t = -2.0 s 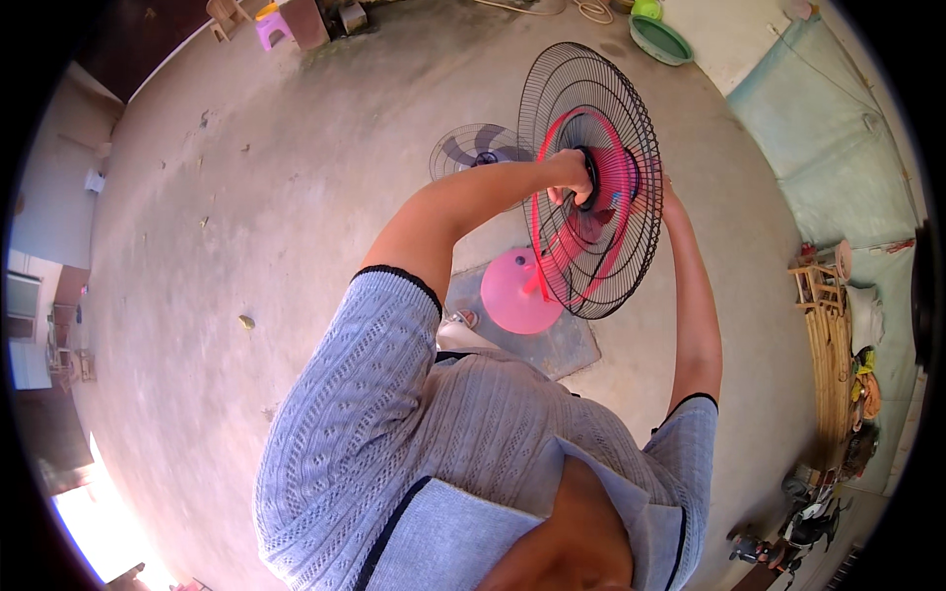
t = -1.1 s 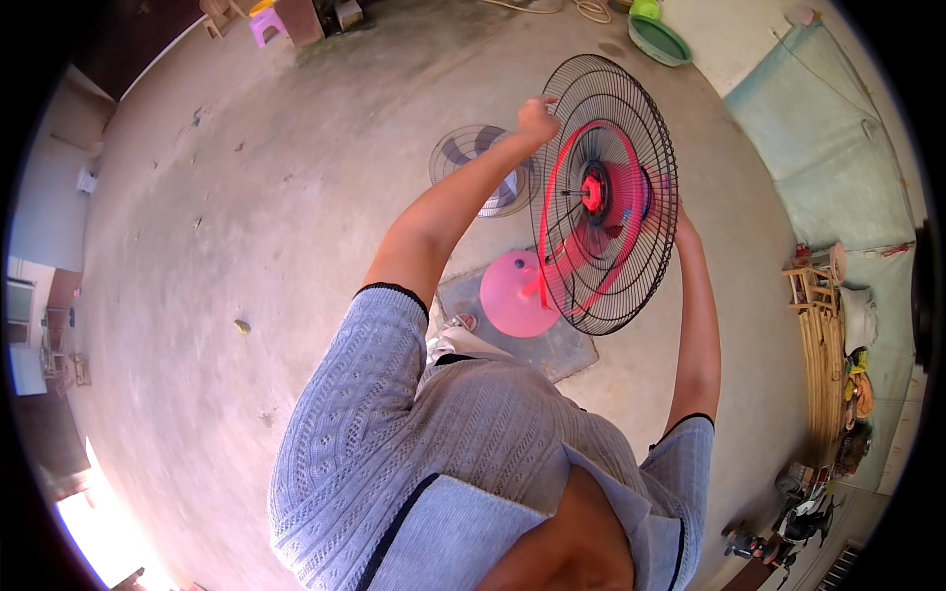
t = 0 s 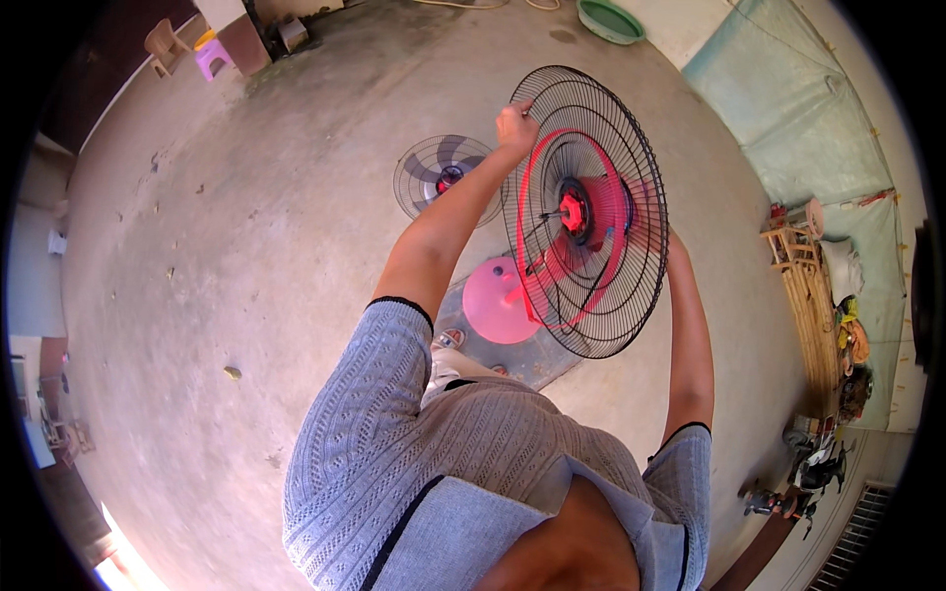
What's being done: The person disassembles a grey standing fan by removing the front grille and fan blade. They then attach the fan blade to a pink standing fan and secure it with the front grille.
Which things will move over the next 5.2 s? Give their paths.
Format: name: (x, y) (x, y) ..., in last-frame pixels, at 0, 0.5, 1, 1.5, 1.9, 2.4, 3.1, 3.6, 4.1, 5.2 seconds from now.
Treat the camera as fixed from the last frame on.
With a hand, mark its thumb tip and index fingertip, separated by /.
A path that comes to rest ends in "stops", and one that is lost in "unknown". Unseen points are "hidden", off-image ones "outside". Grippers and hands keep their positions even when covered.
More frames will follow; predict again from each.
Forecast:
pink standing fan with black rear grille: (590, 216) (591, 217) (588, 218) (589, 217) (587, 217) (584, 216) (586, 223) (582, 214) (577, 216) (583, 255)
left hand: (522, 116)/(529, 101) (519, 104)/(525, 98) (513, 107)/(517, 101) (525, 102)/(522, 101) (520, 102)/(518, 104) (502, 156)/(480, 145) (577, 231)/(565, 229) (571, 230)/(558, 224) (562, 231)/(553, 216) (310, 340)/(307, 344)
right hand: (651, 186)/(625, 191) (648, 184)/(620, 188) (646, 184)/(618, 187) (649, 185)/(620, 188) (648, 185)/(620, 189) (643, 187)/(620, 189) (639, 184)/(616, 188) (607, 208)/(609, 164) (600, 223)/(604, 161) (477, 333)/(477, 338)

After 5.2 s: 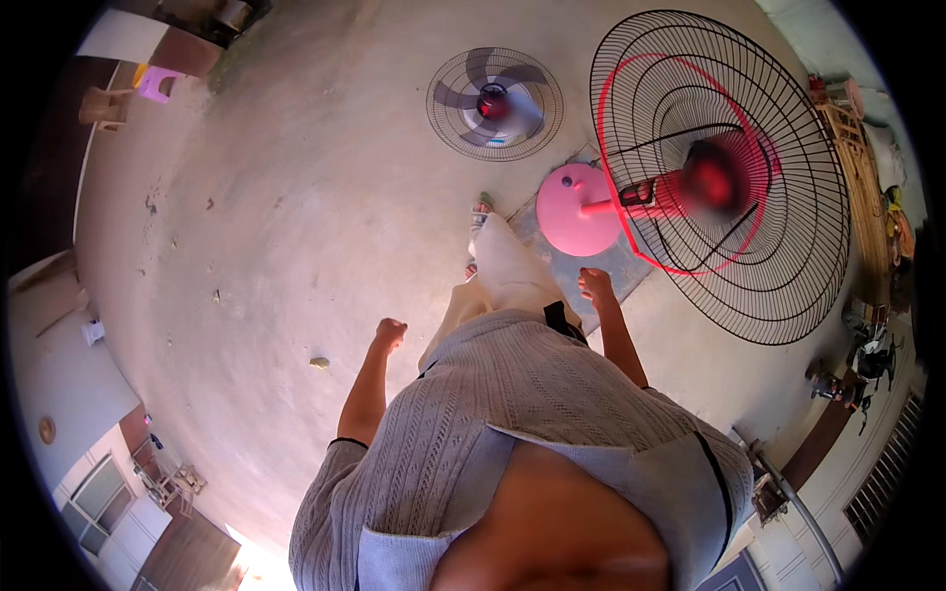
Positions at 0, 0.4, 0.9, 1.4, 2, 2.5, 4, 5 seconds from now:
translucent grey fan blade: (494, 102) (494, 102) (494, 102) (497, 115) (498, 115) (460, 70) (192, 193) (273, 172)
small dark blade cap nut: (566, 180) (566, 180) (566, 180) (571, 201) (553, 209) (531, 224) (527, 330) (268, 233)
left hand: (406, 325)/(403, 329) (410, 188)/(412, 187) (467, 120)/(467, 102) (486, 112)/(509, 92) (493, 111)/(512, 91) (460, 66)/(464, 41) (164, 241)/(172, 194) (253, 266)/(253, 254)
right hand: (579, 269)/(578, 272) (549, 206)/(549, 211) (553, 189)/(560, 192) (565, 203)/(575, 198) (553, 210)/(557, 208) (534, 222)/(538, 221) (535, 320)/(521, 315) (233, 213)/(242, 225)

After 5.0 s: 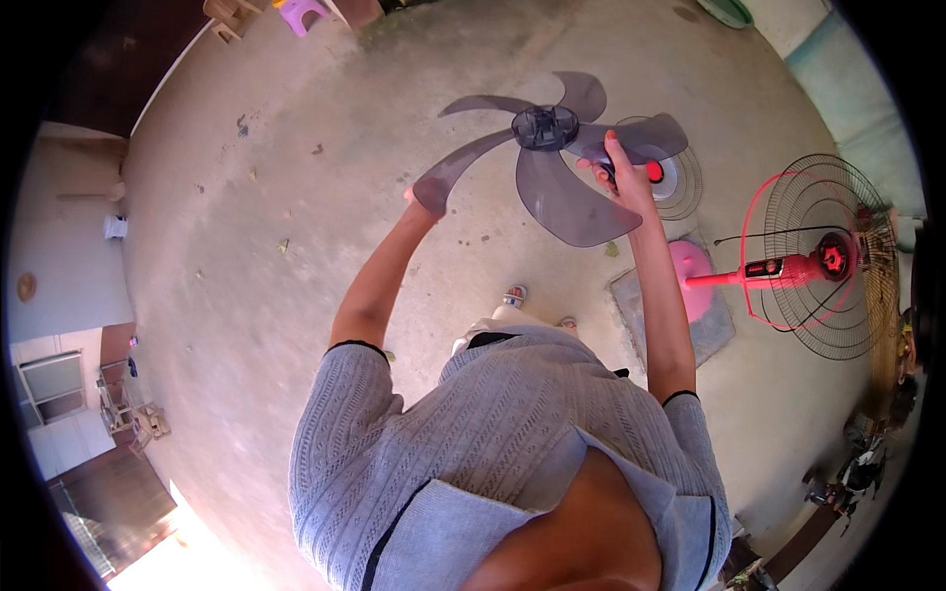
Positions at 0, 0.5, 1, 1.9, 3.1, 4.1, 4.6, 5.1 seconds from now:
translucent grey fan blade: (544, 129) (562, 45) (609, 225) (606, 161) (624, 184) (712, 242) (730, 281) (727, 283)
small dark blade cap nut: (608, 173) (626, 126) (633, 243) (651, 220) (668, 256) (702, 319) (698, 353) (707, 355)
left hand: (459, 205)/(455, 195) (388, 314)/(378, 306) (415, 380)/(407, 382) (551, 198)/(518, 184) (497, 178)/(468, 153) (565, 223)/(555, 215) (700, 259)/(711, 262) (708, 285)/(716, 270)
right hand: (611, 134)/(598, 149) (632, 94)/(613, 105) (636, 224)/(628, 232) (652, 193)/(640, 191) (674, 227)/(667, 223) (723, 299)/(711, 295) (723, 340)/(711, 328) (733, 341)/(716, 329)

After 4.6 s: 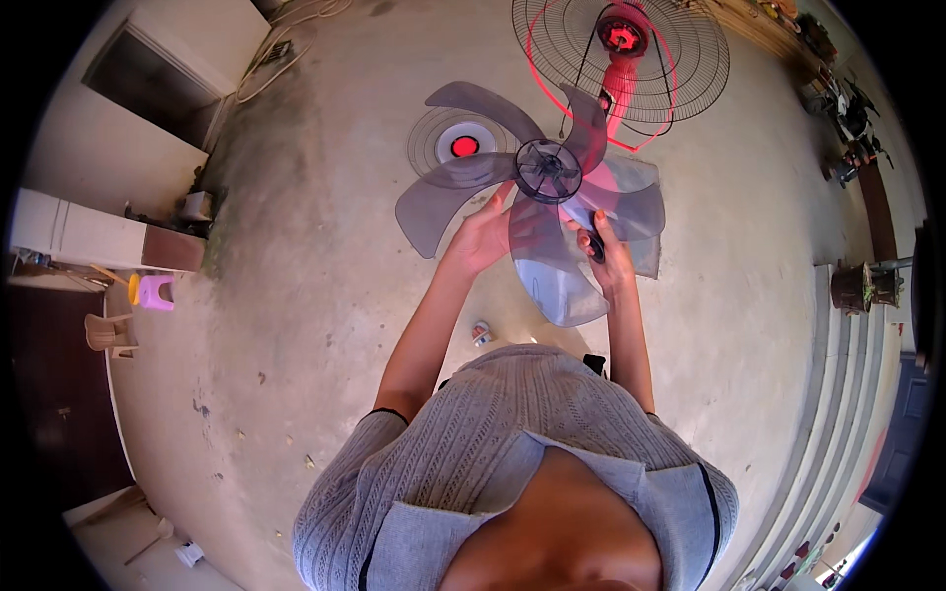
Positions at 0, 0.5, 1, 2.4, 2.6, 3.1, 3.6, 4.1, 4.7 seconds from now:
translucent grey fan blade: (547, 171) (558, 170) (573, 173) (591, 144) (594, 136) (606, 92) (616, 88) stops
small dark blade cap nut: (596, 245) (612, 232) (627, 212) (626, 174) (621, 181) (591, 116) (603, 105) (612, 103) (612, 98)
left hand: (496, 195)/(519, 178) (542, 193)/(543, 171) (561, 199)/(559, 181) (577, 150)/(591, 125) (581, 133)/(592, 116) (594, 84)/(608, 66) outside (659, 20)/(663, 28) (652, 29)/(658, 29)
right hand: (601, 212)/(583, 216) (617, 197)/(596, 206) (625, 180)/(617, 185) (639, 154)/(622, 157) (648, 160)/(624, 152) (624, 97)/(624, 98) (632, 86)/(631, 87) (647, 90)/(642, 87) (645, 84)/(646, 89)

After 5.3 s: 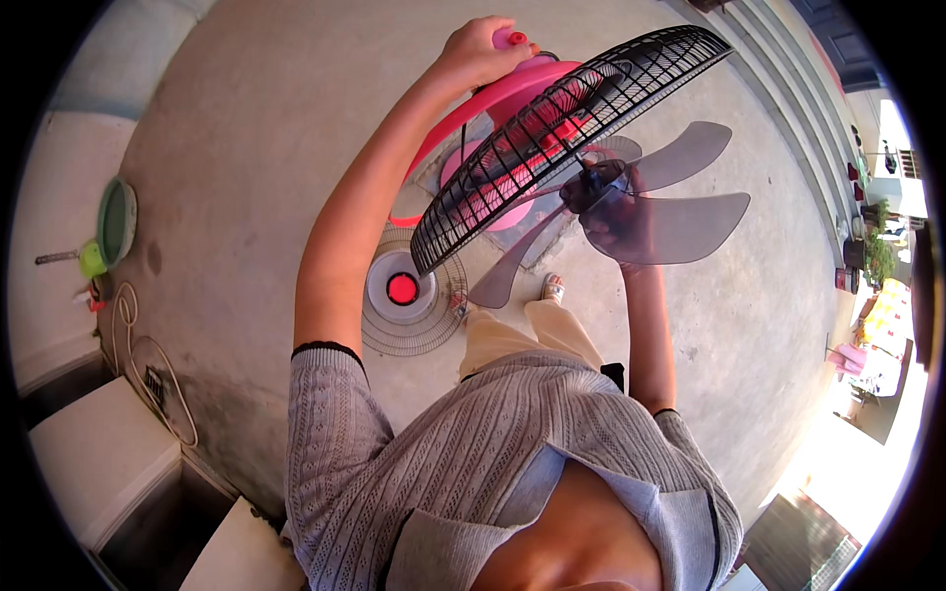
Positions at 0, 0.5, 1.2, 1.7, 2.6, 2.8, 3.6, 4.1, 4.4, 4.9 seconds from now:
translucent grey fan blade: (597, 189) (597, 187) (599, 192) (590, 169) (589, 170) (592, 171) (601, 168) (593, 170) (592, 172) (588, 179)
small dark blade cap nut: (618, 226) (616, 222) (615, 228) (603, 209) (616, 205) (619, 206) (623, 216) (614, 209) (608, 204) hidden
left hand: (528, 49)/(508, 26) (537, 51)/(510, 25) (541, 51)/(513, 27) (539, 51)/(507, 26) (548, 53)/(526, 47) (550, 53)/(523, 45) (552, 54)/(524, 46) (548, 55)/(512, 42) stops
right hand: (639, 165)/(588, 166) (634, 156)/(580, 174) (644, 166)/(590, 188) (626, 148)/(574, 174) (629, 151)/(577, 160) (631, 153)/(579, 159) (630, 161)/(606, 167) (588, 183)/(615, 147) (565, 194)/(614, 150) (563, 200)/(597, 161)

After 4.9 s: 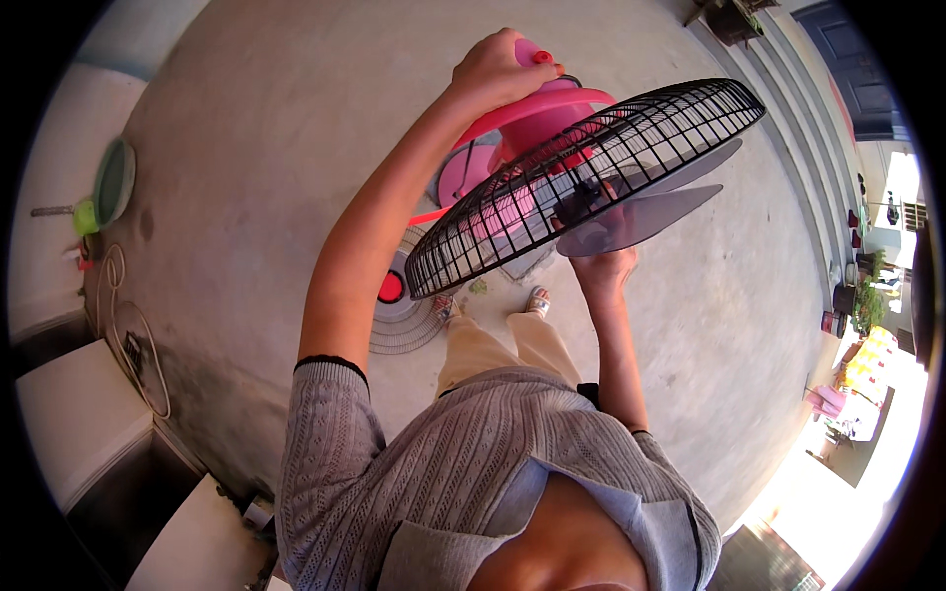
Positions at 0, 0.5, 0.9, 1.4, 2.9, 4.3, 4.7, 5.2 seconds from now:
pink standing fan with black rear grille: (559, 148) (561, 148) (560, 146) (557, 145) (554, 133) (600, 170) (597, 168) (603, 174)
translucent grey fan blade: (587, 205) (589, 198) (588, 197) (591, 193) (577, 177) (582, 185) stops
small dark blade cap nut: hidden hidden hidden (607, 223) (604, 218) (566, 185) (568, 180) (567, 175)
left hand: (558, 72)/(523, 53) (558, 74)/(531, 62) (550, 66)/(524, 52) (551, 57)/(523, 54) (532, 41)/(495, 15) (507, 210)/(453, 147) (502, 208)/(456, 152) (515, 214)/(469, 159)
right hand: (559, 224)/(599, 189) (574, 220)/(593, 190) (570, 213)/(610, 179) (562, 211)/(621, 169) (567, 203)/(623, 156) (564, 195)/(575, 179) (563, 191)/(581, 182) (558, 185)/(575, 184)

